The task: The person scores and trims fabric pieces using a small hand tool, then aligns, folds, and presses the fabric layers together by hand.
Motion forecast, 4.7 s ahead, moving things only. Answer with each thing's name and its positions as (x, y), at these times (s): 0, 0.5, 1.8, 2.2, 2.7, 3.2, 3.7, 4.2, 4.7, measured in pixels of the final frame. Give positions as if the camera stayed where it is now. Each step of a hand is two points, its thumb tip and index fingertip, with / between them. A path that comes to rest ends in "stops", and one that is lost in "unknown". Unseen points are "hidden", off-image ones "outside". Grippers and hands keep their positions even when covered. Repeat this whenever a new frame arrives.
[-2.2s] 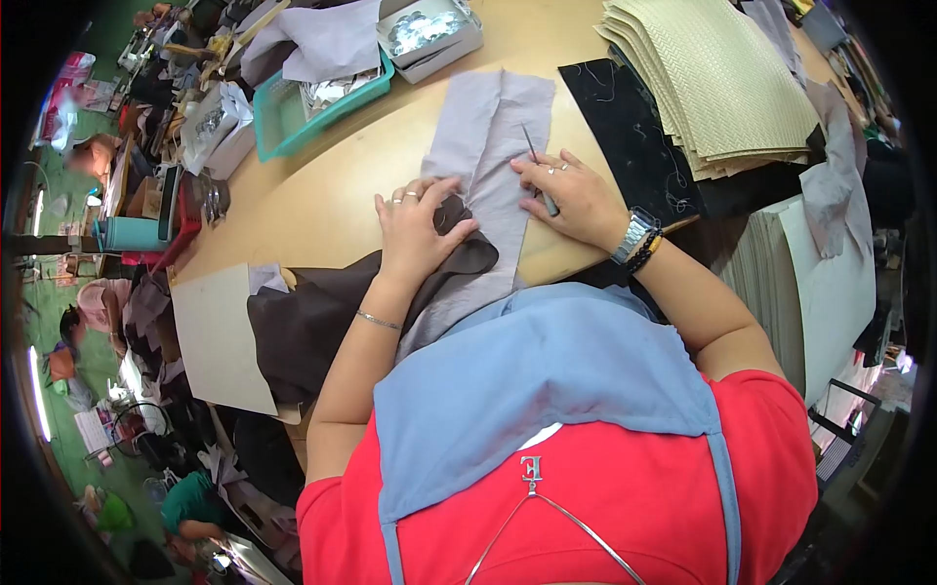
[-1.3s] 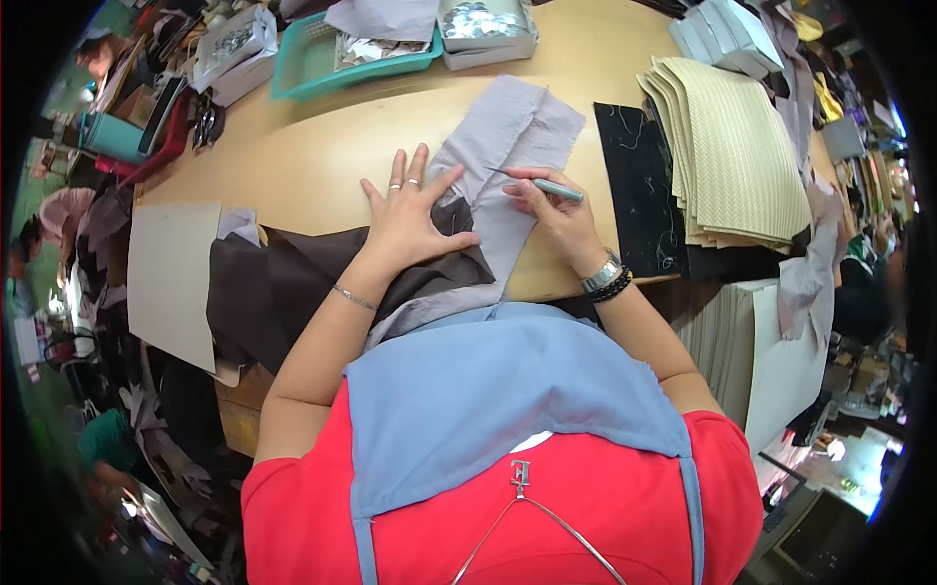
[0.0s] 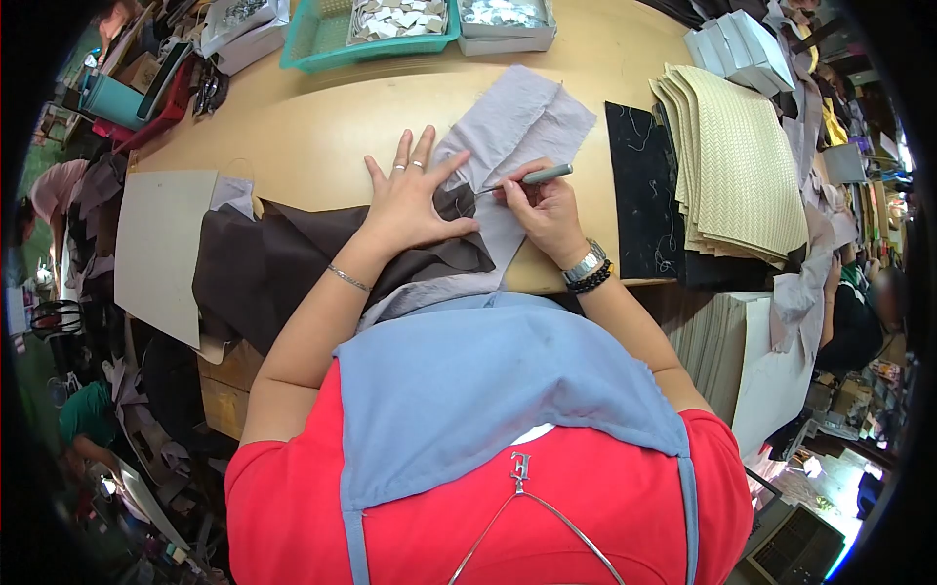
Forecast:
gray-handled awl: (537, 177) (523, 192) (543, 165) (535, 176) (531, 176) (534, 177) (529, 168) (545, 156) (547, 166)
left hand: (470, 231)/(465, 156) (471, 231)/(465, 156) (486, 218)/(487, 159) (483, 224)/(477, 158) (483, 224)/(473, 173) (482, 222)/(466, 185) (482, 223)/(470, 185) (483, 221)/(476, 182) (483, 221)/(487, 181)
right hand: (506, 186)/(511, 179) (499, 195)/(503, 184) (507, 180)/(520, 164) (502, 186)/(508, 176) (502, 187)/(511, 174) (502, 187)/(509, 176) (503, 176)/(513, 165) (522, 157)/(532, 148) (515, 171)/(525, 161)

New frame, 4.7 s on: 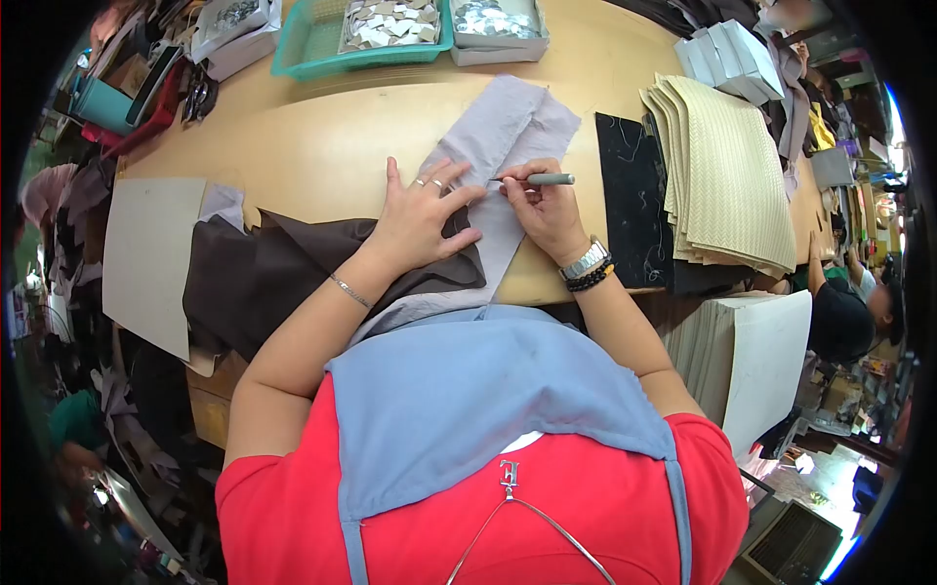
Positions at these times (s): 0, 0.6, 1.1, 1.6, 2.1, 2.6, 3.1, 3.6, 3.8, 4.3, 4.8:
gray-handled awl: (539, 178) (533, 185) (540, 167) (550, 142) (557, 157) (547, 160) (558, 127) (557, 107) (572, 91) (574, 114) (570, 116)
brown and lavender sewn fabric piece: (417, 275) (418, 276) (419, 276) (422, 275) (421, 275) (426, 276) (425, 267) (427, 267) (427, 268) (441, 250) (445, 246)
left hand: (474, 234)/(478, 194) (474, 233)/(473, 194) (474, 232)/(473, 195) (474, 232)/(472, 195) (476, 233)/(479, 189) (476, 233)/(483, 182) (483, 221)/(492, 159) (484, 222)/(494, 162) (485, 223)/(492, 162) (511, 199)/(503, 141) (512, 185)/(501, 130)
right hand: (506, 184)/(517, 174) (504, 188)/(511, 178) (513, 167)/(522, 160) (522, 140)/(534, 135) (522, 157)/(534, 148) (516, 162)/(526, 154) (532, 126)/(540, 123) (536, 106)/(545, 103) (547, 90)/(557, 90) (540, 114)/(551, 109) (536, 118)/(548, 112)

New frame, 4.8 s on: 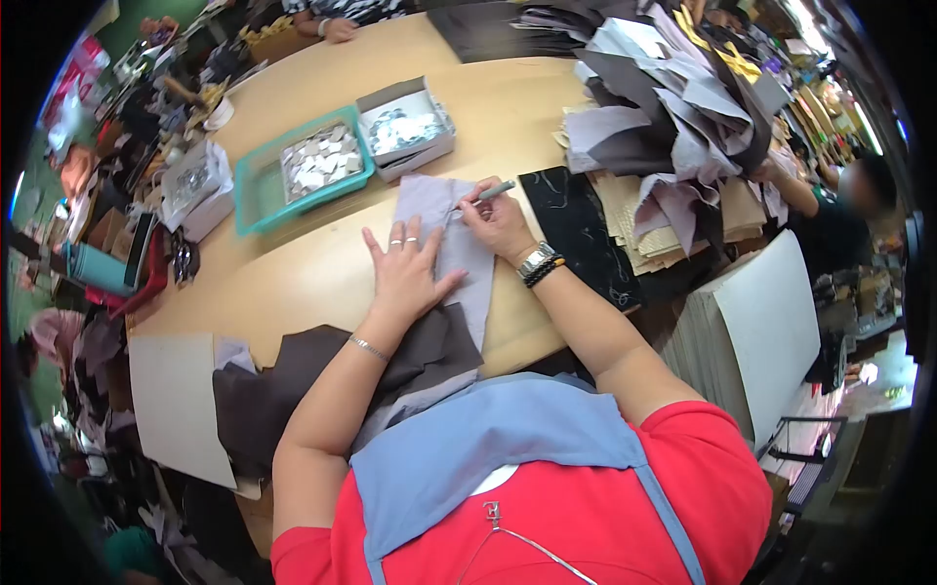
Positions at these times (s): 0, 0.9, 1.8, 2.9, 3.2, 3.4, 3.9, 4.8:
gray-handled awl: (489, 193) (484, 191) (479, 191) (475, 178) (485, 166) (536, 150) (554, 195) (554, 195)
left hand: (462, 273)/(437, 229) (466, 273)/(442, 225) (470, 261)/(441, 211) (473, 264)/(442, 216) (472, 265)/(445, 217) (468, 275)/(442, 223) (475, 311)/(477, 248) (510, 292)/(496, 230)
right hand: (462, 206)/(472, 197) (462, 196)/(468, 192) (458, 201)/(465, 194) (462, 183)/(465, 177) (475, 170)/(478, 168) (527, 175)/(534, 169) (512, 249)/(510, 234) (513, 240)/(515, 229)

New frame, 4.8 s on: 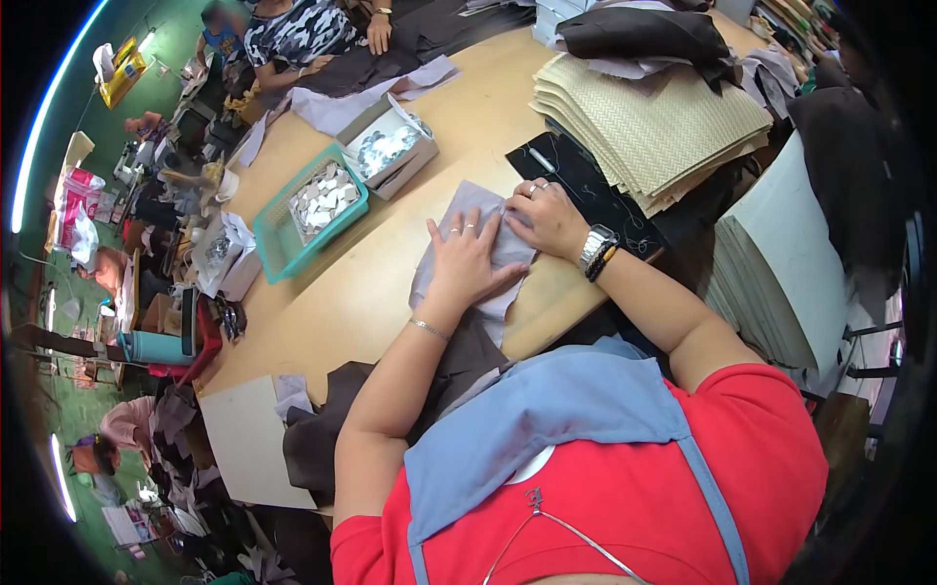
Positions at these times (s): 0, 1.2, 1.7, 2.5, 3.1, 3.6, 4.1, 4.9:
brown and lavender sewn fabric piece: (457, 354) (459, 366) (463, 370) (462, 372) (467, 368) (465, 369) (468, 367) (458, 367)
left hand: (524, 269)/(495, 214) (496, 302)/(469, 269) (488, 313)/(463, 284) (484, 314)/(462, 286) (473, 327)/(453, 307) (468, 335)/(447, 314) (463, 336)/(445, 313) (457, 329)/(438, 309)
right hand: (512, 219)/(512, 207) (513, 234)/(496, 225) (515, 243)/(490, 237) (501, 268)/(479, 259) (492, 283)/(470, 273) (485, 300)/(460, 295) (483, 308)/(458, 299) (511, 237)/(506, 205)

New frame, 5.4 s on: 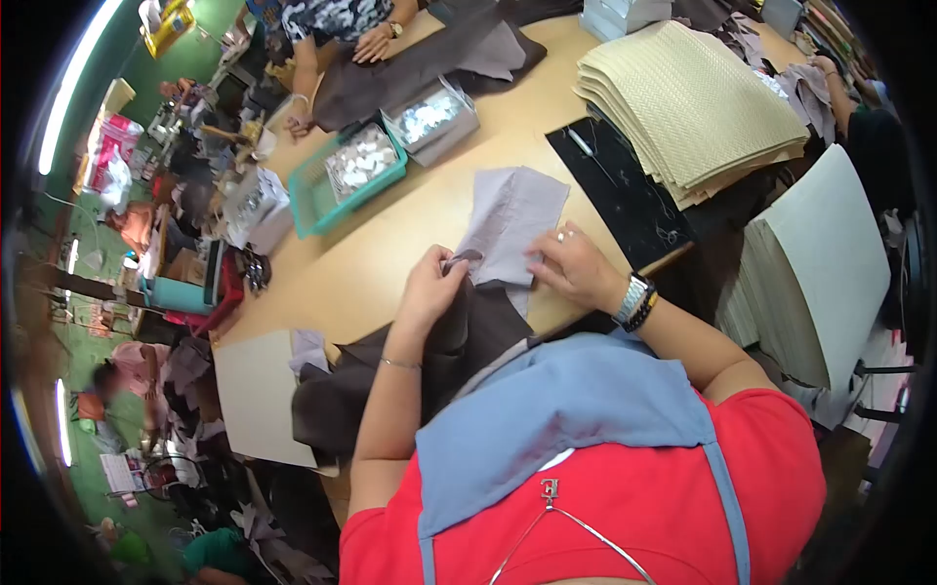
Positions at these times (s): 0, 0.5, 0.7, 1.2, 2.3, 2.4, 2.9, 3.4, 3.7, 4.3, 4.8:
brown and lavender sewn fabric piece: (457, 329) (450, 329) (457, 331) (452, 334) (448, 334) (448, 334) (452, 339) (450, 336) (379, 259) (426, 245) (442, 222)
left hand: (472, 268)/(459, 263) (477, 263)/(476, 259) (473, 262)/(468, 254) (455, 250)/(447, 230) (463, 266)/(451, 244) (463, 267)/(451, 245) (472, 284)/(462, 249) (468, 278)/(467, 254) (263, 182)/(274, 167) (335, 352)/(340, 342) (448, 265)/(439, 239)
right hand: (534, 273)/(535, 257) (512, 290)/(537, 277) (499, 270)/(490, 257) (494, 261)/(482, 243) (478, 279)/(466, 244) (478, 279)/(468, 242) (487, 287)/(475, 252) (489, 278)/(480, 243) (476, 331)/(460, 292) (535, 174)/(533, 155) (574, 211)/(566, 190)

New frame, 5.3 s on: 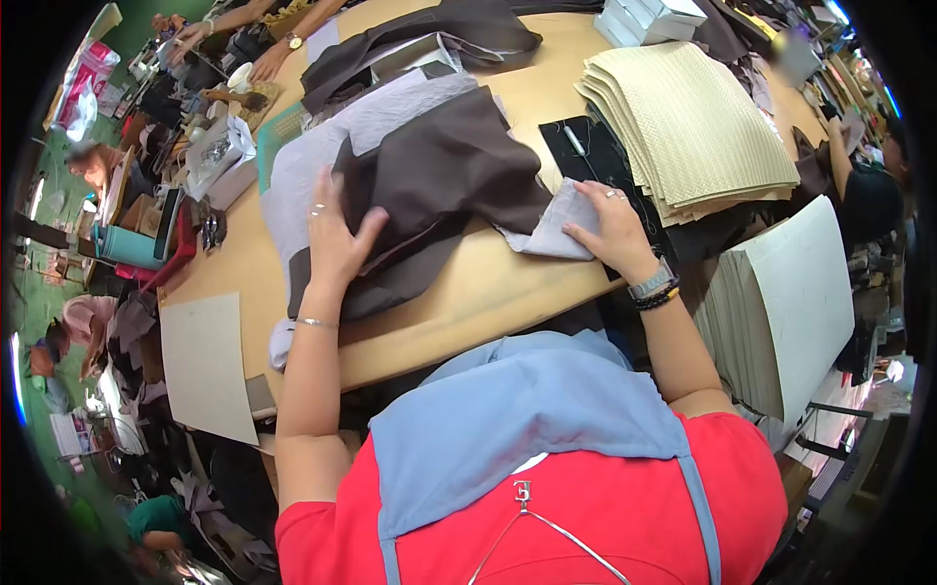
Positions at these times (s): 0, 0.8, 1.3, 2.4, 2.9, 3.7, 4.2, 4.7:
brown and lavender sewn fabric piece: (417, 197) (402, 262) (371, 260) (357, 274) (341, 288) (322, 316) (248, 385) (403, 290)
left hand: (370, 210)/(336, 180) (489, 221)/(495, 194) (477, 211)/(473, 206) (467, 213)/(475, 204) (411, 212)/(425, 173) (212, 307)/(221, 270) (207, 344)/(206, 306) (435, 211)/(432, 179)
right hand: (569, 226)/(580, 184) (550, 168)/(556, 161) (532, 233)/(551, 228) (488, 212)/(488, 209) (461, 252)/(446, 225) (207, 308)/(196, 282) (279, 321)/(255, 297) (535, 182)/(555, 133)

